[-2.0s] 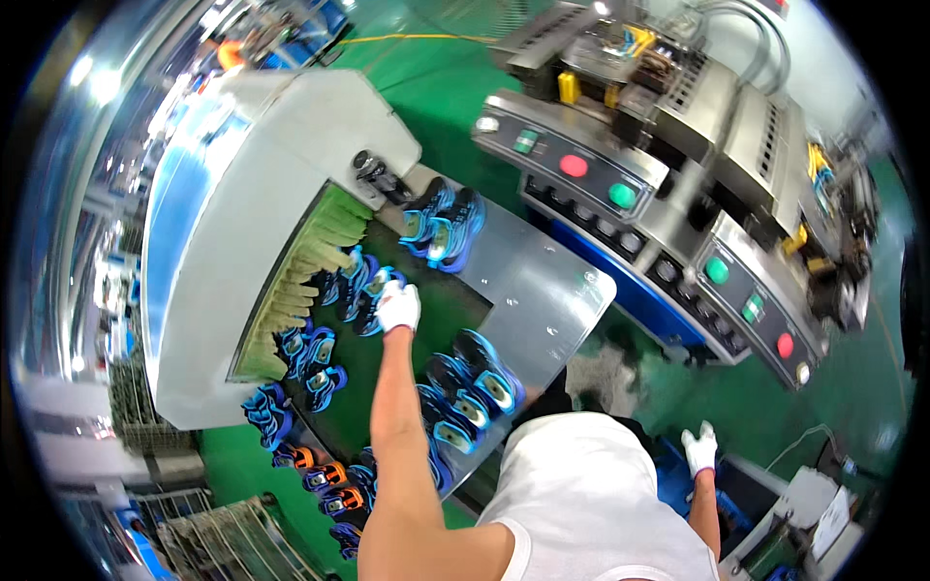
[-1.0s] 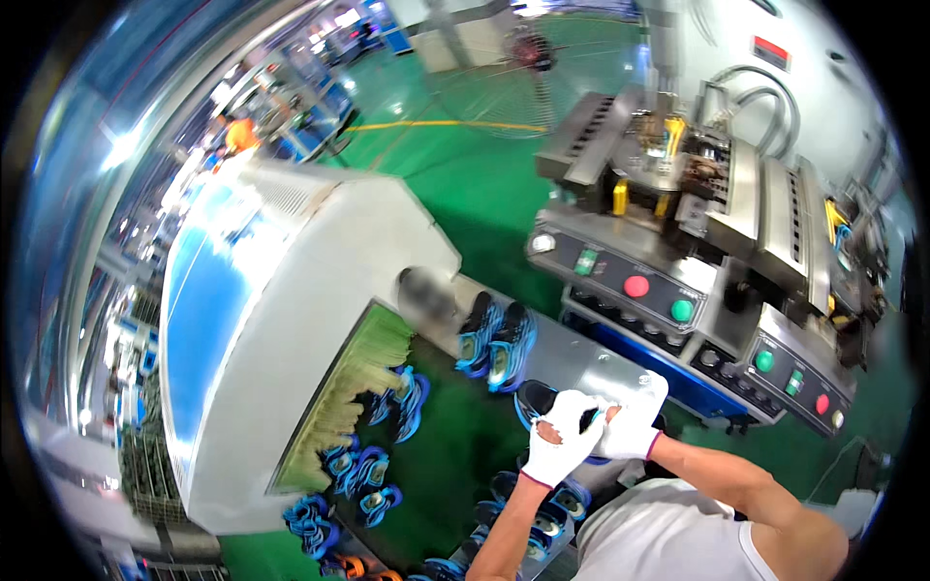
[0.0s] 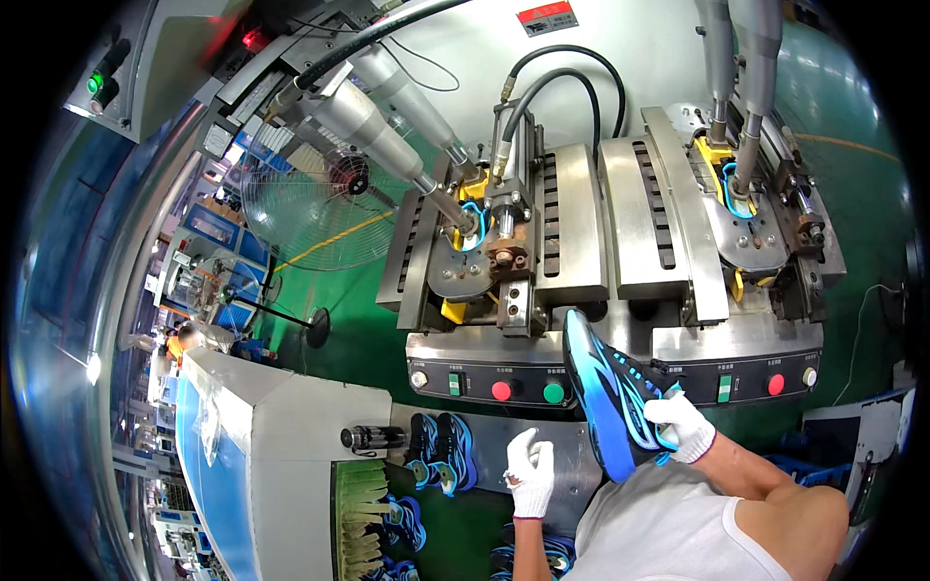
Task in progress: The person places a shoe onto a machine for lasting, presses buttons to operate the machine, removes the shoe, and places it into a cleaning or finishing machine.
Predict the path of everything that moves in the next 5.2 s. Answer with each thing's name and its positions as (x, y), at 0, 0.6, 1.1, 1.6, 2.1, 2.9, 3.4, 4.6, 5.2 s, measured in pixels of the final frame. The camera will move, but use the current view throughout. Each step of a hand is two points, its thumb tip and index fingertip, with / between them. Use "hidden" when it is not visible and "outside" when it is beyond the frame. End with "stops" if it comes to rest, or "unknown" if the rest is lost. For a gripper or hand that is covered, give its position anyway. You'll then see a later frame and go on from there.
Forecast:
black and blue sneaker: (622, 395) (617, 390) (624, 351) (638, 335) (460, 261) (484, 261) (469, 235) stops
black and blue sneaker: (469, 225) (469, 225) (469, 225) (493, 229) (460, 417) (518, 516) (536, 509) stops
black and blue sneaker: (737, 192) (737, 192) (737, 192) (737, 192) (737, 192) (737, 192) (737, 192) (737, 192) (711, 220)
black and blue sneaker: outside outside outside outside outside outside outside (596, 479) (810, 413)
left hand: (547, 446)/(532, 432) (541, 426)/(524, 408) (493, 277)/(491, 252) (493, 227)/(480, 209) (475, 436)/(449, 423) (545, 513)/(520, 517) outside (564, 458)/(571, 440) (714, 232)/(689, 213)
right hand: (641, 409)/(621, 392) (640, 413)/(620, 381) (645, 398)/(626, 352) (659, 385)/(651, 340) (474, 249)/(481, 243) (485, 264)/(481, 238) (594, 388)/(565, 353) (603, 487)/(619, 444) (792, 455)/(796, 421)

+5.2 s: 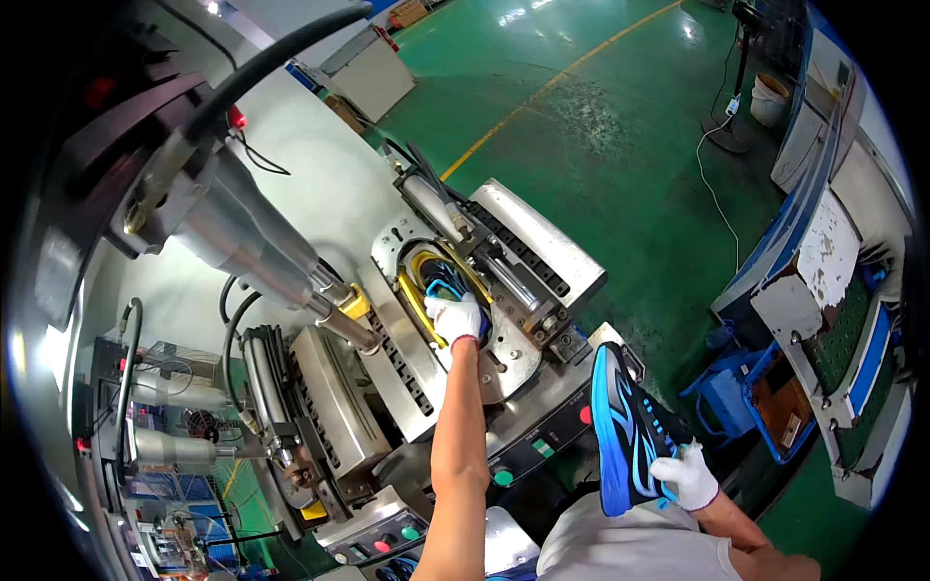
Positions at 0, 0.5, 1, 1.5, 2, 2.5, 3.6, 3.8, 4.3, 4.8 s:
black and blue sneaker: outside outside outside outside outside (590, 529) (873, 322) stops
black and blue sneaker: (452, 293) (450, 379) (504, 564) (500, 559) (501, 546) (630, 502) (897, 359) stops
black and blue sneaker: (636, 430) (515, 333) (459, 279) (447, 271) stops
left hand: (467, 296)/(436, 297) (453, 417)/(432, 403) (514, 575)/(493, 579) (526, 579)/outside (519, 574)/outside (598, 542)/(573, 526) (772, 407)/(771, 375) (577, 494)/(562, 483) outside outside
right hand: (652, 465)/(644, 423) (531, 353)/(542, 329) (451, 290)/(460, 265) (531, 469)/(493, 451) (519, 555)/(520, 538) (629, 525)/(656, 496) (841, 367)/(862, 346) (694, 431)/(702, 396) (675, 435)/(673, 409) (515, 580)/(502, 562)

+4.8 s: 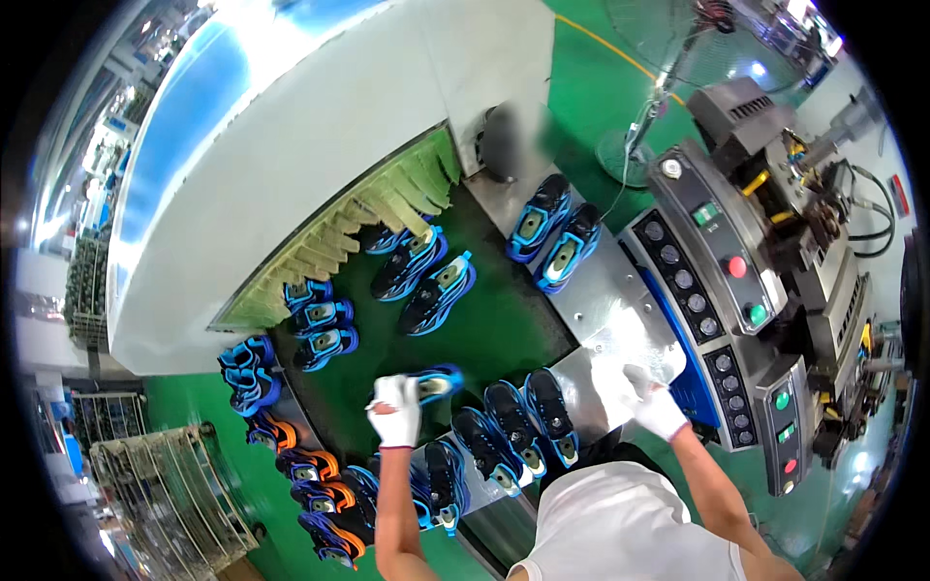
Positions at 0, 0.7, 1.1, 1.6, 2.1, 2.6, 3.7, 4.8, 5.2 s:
black and blue sneaker: (829, 191) (829, 191) (829, 191) (829, 191) (829, 191) (819, 184) (586, 347) (582, 371) (582, 371)
black and blue sneaker: (426, 386) (774, 396) (811, 377) (811, 371) (822, 367) (816, 365) (783, 188) (793, 163) (793, 163)
black and blue sneaker: (325, 346) (325, 346) (325, 346) (325, 346) (325, 346) (325, 346) (325, 346) (364, 377) (659, 363)
left hand: (414, 381)/(408, 385) (737, 285)/(743, 252) (727, 302)/(730, 276) (753, 268)/(757, 241) (768, 182)/(770, 163) (779, 172)/(785, 152) (596, 383)/(571, 368) (357, 373)/(353, 372) (677, 404)/(684, 384)
right hand: (619, 400)/(626, 373) (768, 420)/(759, 397) (804, 401)/(800, 374) (801, 402)/(798, 377) (804, 407)/(801, 373) (801, 404)/(797, 380) (763, 166)/(759, 170) (616, 400)/(632, 358) (635, 411)/(645, 385)

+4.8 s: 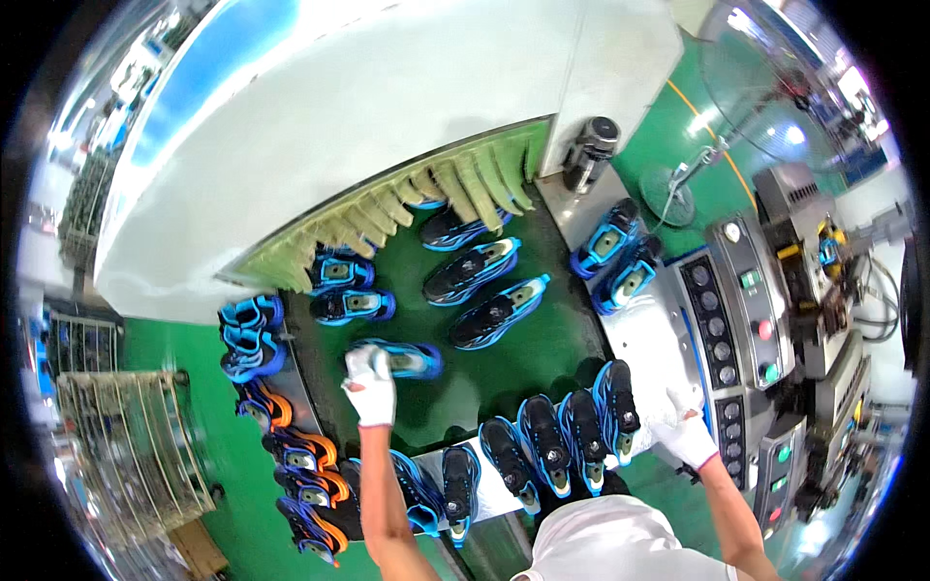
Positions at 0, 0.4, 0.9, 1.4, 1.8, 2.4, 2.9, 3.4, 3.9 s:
black and blue sneaker: (616, 410) (616, 410) (616, 410) (616, 410) (616, 410) (616, 410) (616, 410) (629, 379) (727, 545)
black and blue sneaker: (840, 430) (840, 430) (840, 430) (815, 411) (821, 433) (640, 393) (658, 400) (659, 388) (712, 559)
black and blue sneaker: (395, 360) (715, 399) (799, 522) (785, 537) (832, 465) (816, 424) (845, 428) stops
left hand: (384, 354)/(378, 351) (717, 441)/(726, 423) (829, 444)/(840, 426) (814, 408)/(820, 389) (816, 424)/(815, 410) (625, 417)/(601, 395) (630, 449)/(624, 424) (624, 396)/(610, 369) (699, 535)/(720, 517)
right hand: (650, 428)/(668, 391) (675, 442)/(687, 419) (779, 530)/(782, 514) (763, 547)/(762, 539) (826, 468)/(820, 469) (826, 396)/(828, 404) (737, 438)/(762, 415) (640, 402)/(652, 399) (695, 558)/(682, 559)

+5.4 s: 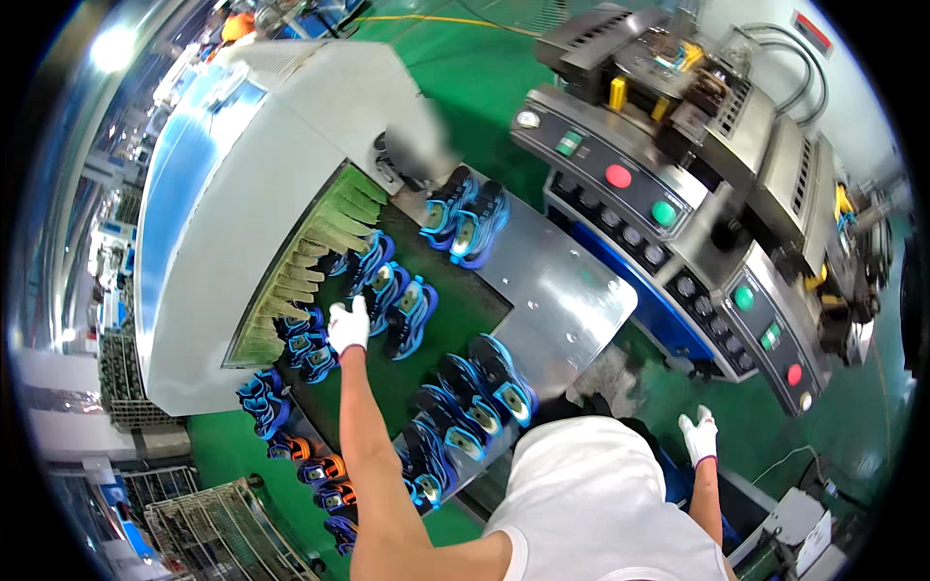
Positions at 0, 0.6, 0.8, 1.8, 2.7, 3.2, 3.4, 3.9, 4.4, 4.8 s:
black and blue sneaker: (680, 58) (680, 58) (680, 58) (680, 58) (680, 58) (659, 88) (661, 65) (539, 261) (519, 341) (529, 342)
black and blue sneaker: (410, 317) (432, 308) (492, 274) (728, 248) (751, 226) (758, 235) (751, 217) (651, 94) (658, 104) (678, 77)
left hand: (366, 296)/(351, 307) (420, 313)/(415, 304) (526, 289)/(529, 272) (603, 231)/(597, 204) (643, 92)/(644, 76) (658, 87)/(646, 62) (654, 72)/(634, 43) (535, 284)/(501, 267) (537, 363)/(504, 360) (518, 377)/(487, 380)
right hand: (684, 420)/(702, 406) (551, 343)/(562, 306) (537, 313)/(530, 280) (745, 288)/(727, 260) (756, 264)/(743, 227) (764, 267)/(753, 245) (757, 245)/(753, 221) (652, 82)/(657, 76) (646, 88)/(652, 90) (631, 243)/(633, 197)

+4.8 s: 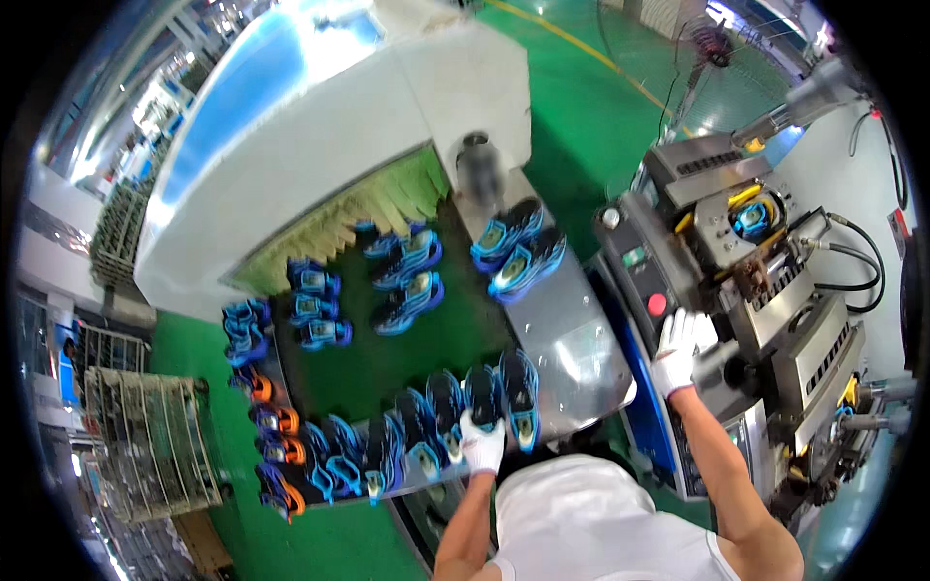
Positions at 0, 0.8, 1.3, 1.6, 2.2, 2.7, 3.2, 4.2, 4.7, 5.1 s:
black and blue sneaker: (519, 397) (587, 443) outside outside outside outside outside outside outside hidden
black and blue sneaker: (826, 416) (826, 416) (826, 416) (826, 416) (826, 416) (826, 416) (826, 416) (826, 416) (804, 406) (743, 423)
black and blue sneaker: (482, 401) (548, 411) outside outside outside stops
black and blue sneaker: (323, 333) (323, 333) (323, 333) (323, 333) (323, 333) (323, 333) (326, 352) (729, 531) (743, 546) (812, 427)
left hand: (496, 424)/(466, 414) (526, 426)/(515, 397) outside outside (632, 548)/(648, 534) (343, 354)/(310, 348) (319, 346)/(318, 349) (795, 429)/(803, 405) (799, 384)/(800, 375) (699, 412)/(708, 386)
right hand: (649, 348)/(670, 309) (585, 455)/(591, 455) outside outside outside (616, 512)/(631, 507) (589, 432)/(605, 417) (708, 541)/(707, 535) (723, 550)/(728, 541) (811, 430)/(807, 431)

